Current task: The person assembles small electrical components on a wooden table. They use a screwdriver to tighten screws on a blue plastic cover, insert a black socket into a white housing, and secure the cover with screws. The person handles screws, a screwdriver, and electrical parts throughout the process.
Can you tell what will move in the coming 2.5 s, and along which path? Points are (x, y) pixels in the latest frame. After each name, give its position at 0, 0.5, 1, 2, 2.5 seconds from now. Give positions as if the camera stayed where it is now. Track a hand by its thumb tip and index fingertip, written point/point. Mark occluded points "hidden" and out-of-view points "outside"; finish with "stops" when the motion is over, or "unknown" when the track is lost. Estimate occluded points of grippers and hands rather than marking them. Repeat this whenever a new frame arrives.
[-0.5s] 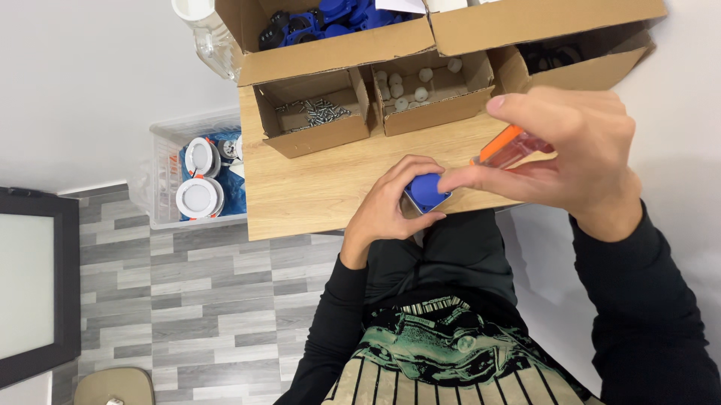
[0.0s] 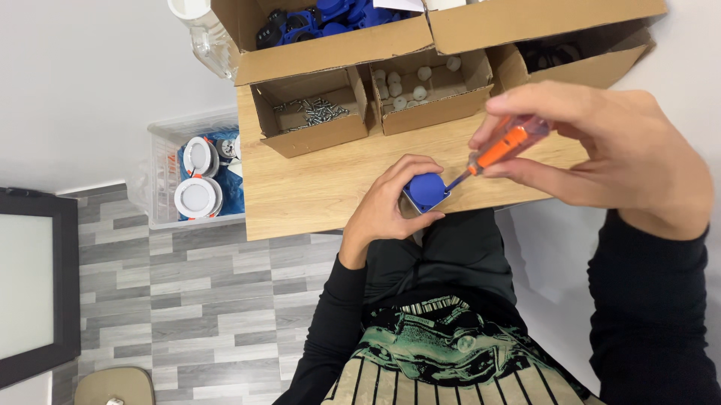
orange-handled screwdriver: (499, 150) (505, 151) (503, 145) (502, 120) (496, 137)
right hand: (491, 173)/(489, 105) (440, 182)/(495, 98) (477, 169)/(487, 105) (464, 141)/(491, 79) (508, 145)/(475, 97)

